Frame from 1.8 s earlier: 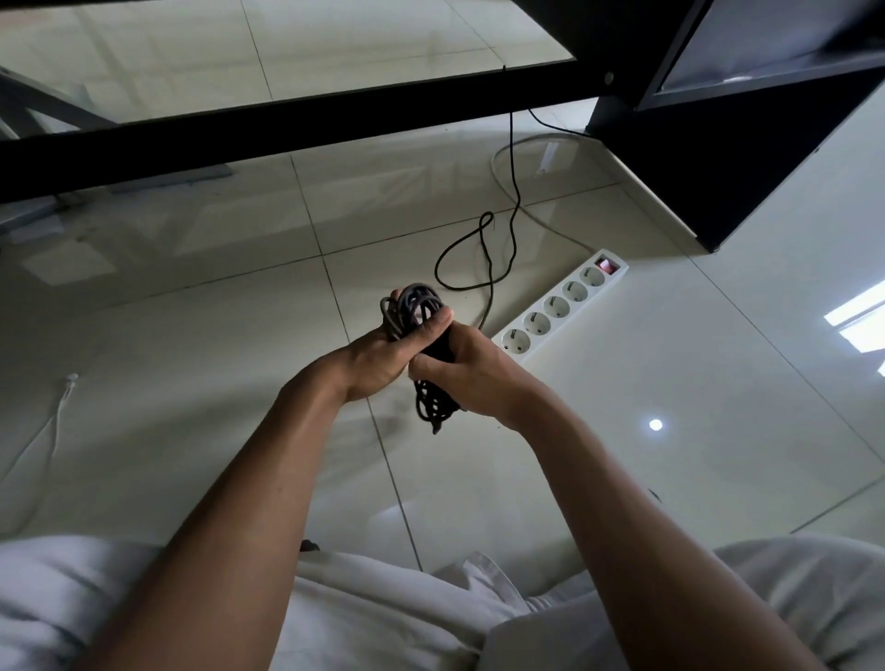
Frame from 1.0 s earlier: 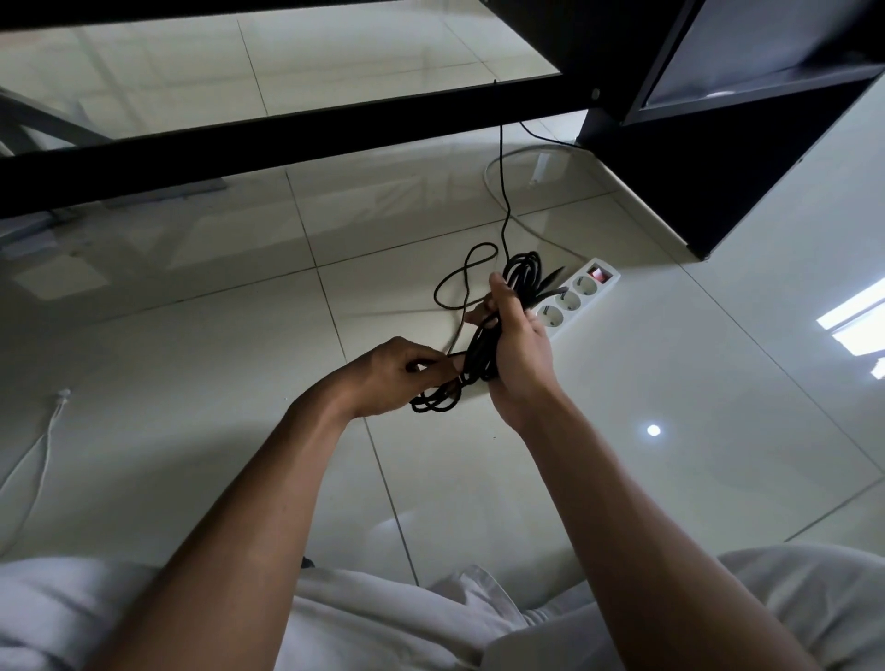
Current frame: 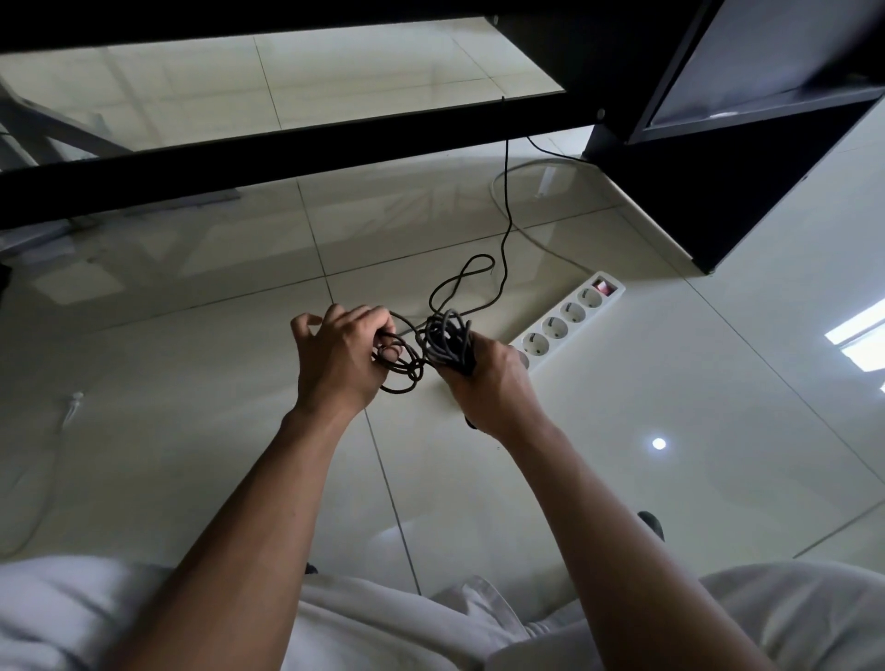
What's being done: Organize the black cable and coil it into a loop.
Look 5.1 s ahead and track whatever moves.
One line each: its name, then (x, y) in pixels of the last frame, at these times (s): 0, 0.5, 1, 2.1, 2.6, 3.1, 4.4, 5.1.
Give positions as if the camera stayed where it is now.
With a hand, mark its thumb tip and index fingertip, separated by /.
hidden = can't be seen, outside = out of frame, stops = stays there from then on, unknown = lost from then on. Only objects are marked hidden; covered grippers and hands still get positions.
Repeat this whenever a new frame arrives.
black cable: (449, 346) (462, 346) (481, 334) (488, 339) (493, 337) (495, 330) (492, 342) (496, 343)
left hand: (380, 345)/(383, 341) (427, 342)/(403, 315) (456, 334)/(439, 349) (449, 326)/(448, 309) (443, 329)/(445, 319) (365, 275)/(360, 283) (446, 321)/(431, 322) (434, 348)/(458, 339)
right hand: (437, 350)/(458, 368) (446, 359)/(447, 362) (450, 335)/(471, 358) (454, 310)/(440, 318) (478, 296)/(466, 327) (451, 335)/(466, 336) (466, 319)/(475, 346) (489, 303)/(471, 318)

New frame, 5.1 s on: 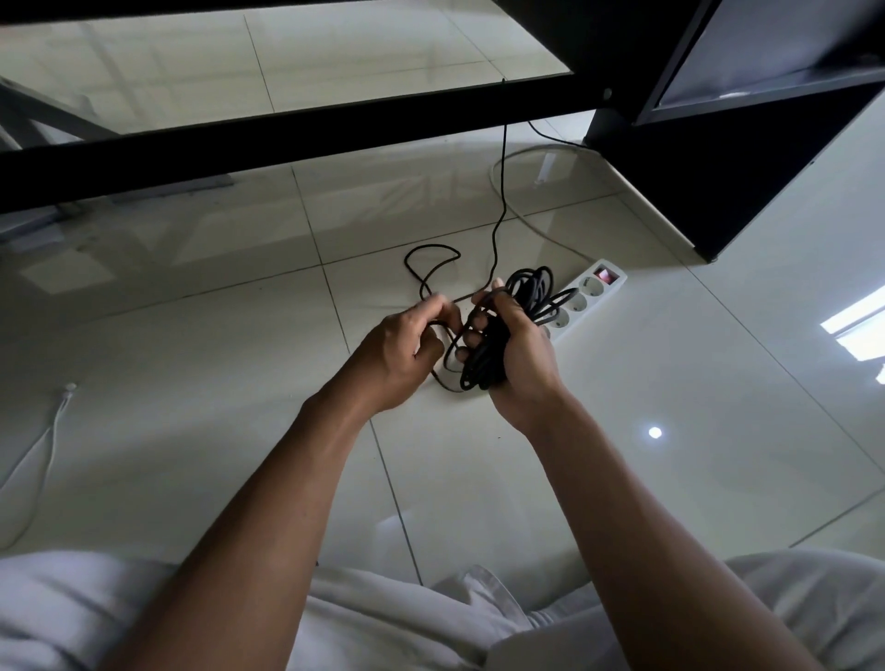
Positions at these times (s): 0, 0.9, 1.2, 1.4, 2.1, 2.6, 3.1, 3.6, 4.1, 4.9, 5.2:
black cable: (498, 332) (481, 331) (490, 325) (505, 322) (490, 326) (490, 326) (490, 331) (477, 328) (499, 332) (462, 363) (478, 340)
left hand: (435, 337)/(460, 328) (469, 330)/(474, 347) (465, 324)/(475, 312) (445, 316)/(454, 324) (447, 382)/(413, 357) (440, 331)/(396, 337) (427, 300)/(413, 343) (446, 321)/(455, 343) (431, 358)/(433, 356) (413, 351)/(394, 363) (416, 329)/(393, 284)
right hand: (490, 291)/(472, 306) (440, 299)/(443, 340) (486, 286)/(465, 309) (520, 273)/(489, 297) (461, 306)/(457, 336) (454, 317)/(481, 355) (462, 310)/(461, 350) (424, 325)/(426, 316) (496, 283)/(481, 319) (447, 367)/(465, 384) (428, 341)/(474, 360)

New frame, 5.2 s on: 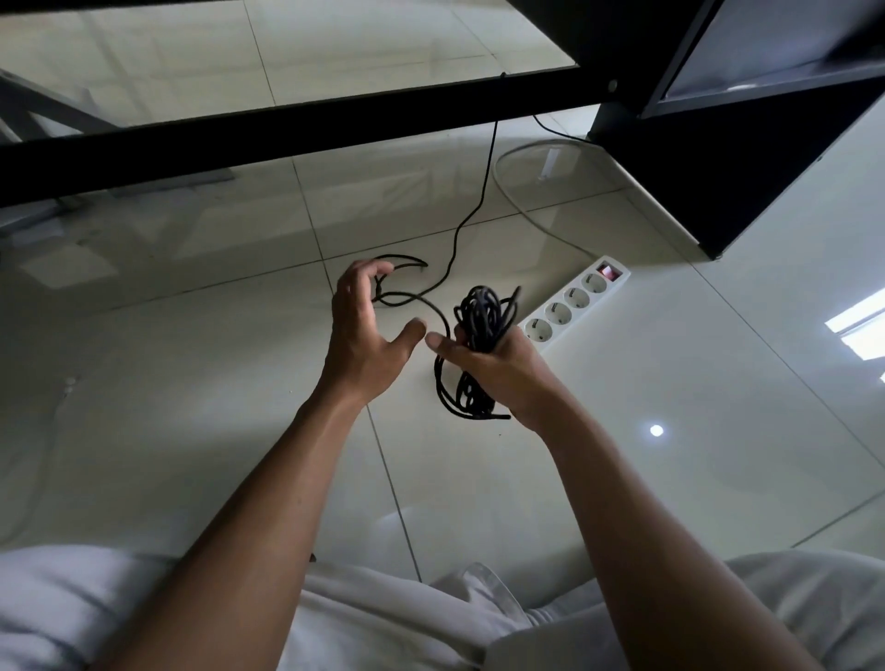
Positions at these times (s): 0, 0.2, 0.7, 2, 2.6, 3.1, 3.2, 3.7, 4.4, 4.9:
black cable: (480, 336) (490, 325) (504, 317) (497, 332) (500, 324) (497, 321) (499, 321) (506, 316) (515, 310) (446, 330)
left hand: (418, 325)/(394, 279) (426, 304)/(401, 307) (433, 333)/(425, 332) (428, 305)/(432, 331) (417, 322)/(424, 322) (443, 290)/(449, 328) (447, 293)/(450, 330) (452, 328)/(465, 318) (463, 362)/(475, 332) (485, 323)/(475, 354)
right hand: (429, 337)/(476, 357) (441, 322)/(455, 321) (466, 319)/(469, 317) (466, 304)/(447, 304) (478, 291)/(457, 290) (462, 292)/(449, 309) (461, 292)/(452, 316) (487, 282)/(468, 297) (479, 291)/(480, 310) (424, 354)/(445, 308)

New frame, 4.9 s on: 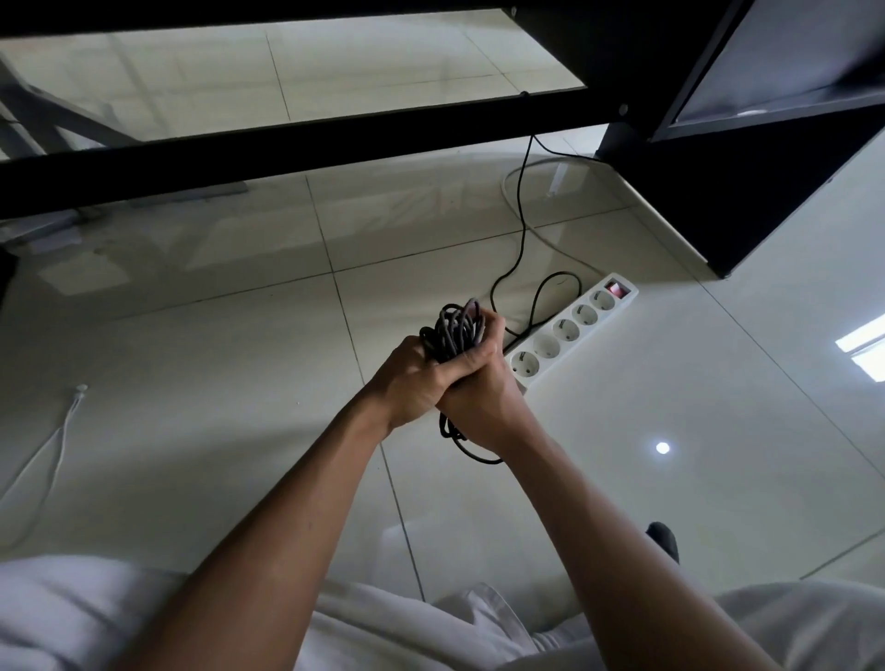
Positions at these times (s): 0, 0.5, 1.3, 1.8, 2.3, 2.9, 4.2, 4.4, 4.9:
black cable: (455, 346) (382, 323) (387, 318) (426, 368) (423, 357) (424, 351) (393, 340) (413, 380) (440, 389)
left hand: (494, 340)/(484, 371) (395, 288)/(399, 301) (429, 301)/(401, 343) (475, 391)/(431, 393) (464, 343)/(464, 369) (449, 313)/(459, 339) (436, 303)/(400, 360) (451, 312)/(437, 376) (477, 437)/(441, 425)
right hand: (432, 369)/(455, 324) (402, 414)/(415, 375) (468, 353)/(477, 374) (455, 332)/(486, 328) (471, 327)/(457, 315) (448, 334)/(465, 349) (458, 334)/(472, 350) (451, 334)/(481, 345) (461, 337)/(511, 341)

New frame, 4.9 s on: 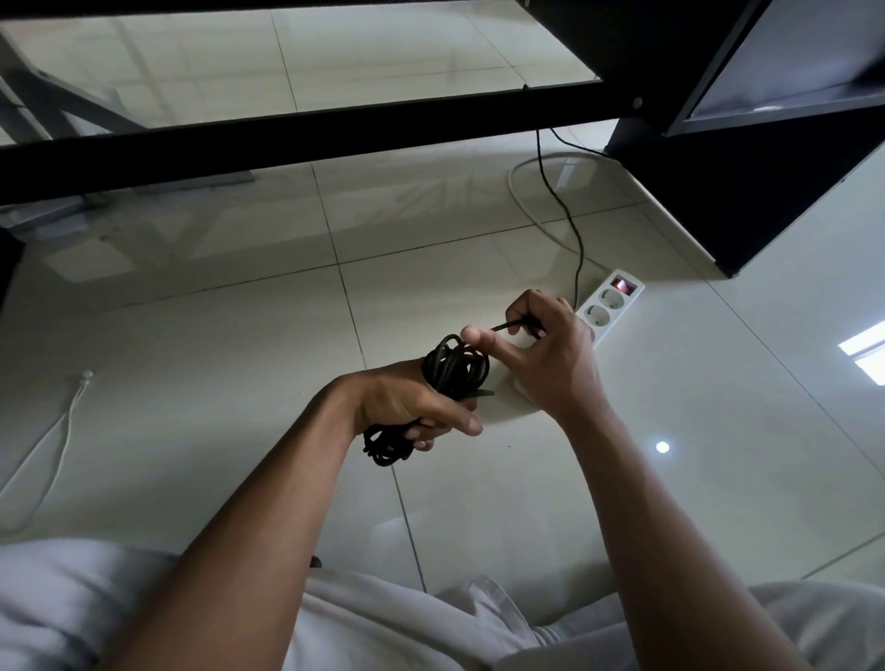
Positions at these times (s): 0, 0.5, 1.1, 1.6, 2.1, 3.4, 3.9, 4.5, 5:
black cable: (442, 380) (425, 347) (425, 352) (424, 347) (417, 335) (337, 352) (369, 340) (413, 379) (422, 381)
left hand: (479, 430)/(443, 417) (465, 310)/(479, 318) (462, 311)/(478, 313) (457, 306)/(470, 295) (432, 284)/(434, 313) (330, 309)/(341, 336) (377, 291)/(369, 317) (449, 320)/(434, 374) (473, 319)/(458, 366)
right hand: (465, 328)/(515, 334) (506, 292)/(504, 293) (523, 276)/(477, 291) (508, 289)/(509, 317) (458, 349)/(478, 389) (418, 396)/(408, 402) (422, 409)/(414, 407) (429, 390)/(454, 358) (453, 344)/(464, 340)

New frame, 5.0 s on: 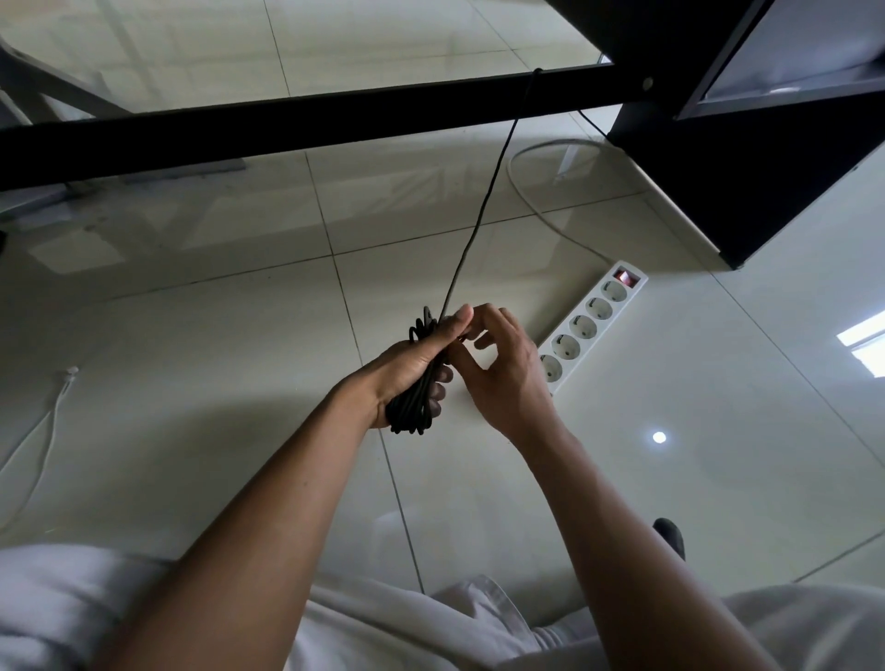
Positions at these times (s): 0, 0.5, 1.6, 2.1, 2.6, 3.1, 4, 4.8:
black cable: (419, 376) (421, 357) (430, 340) (452, 284) (397, 276) (402, 276) (425, 282) (418, 242)
left hand: (472, 312)/(457, 361) (465, 320)/(454, 348) (473, 317)/(459, 345) (472, 270)/(477, 288) (400, 230)/(411, 236) (413, 224)/(424, 235) (426, 187)/(427, 192) (406, 189)/(401, 223)
right hand: (451, 338)/(463, 334) (476, 312)/(453, 307) (510, 282)/(481, 300) (392, 289)/(430, 268) (344, 238)/(372, 286) (426, 322)/(403, 309) (438, 272)/(441, 272) (438, 233)/(442, 227)

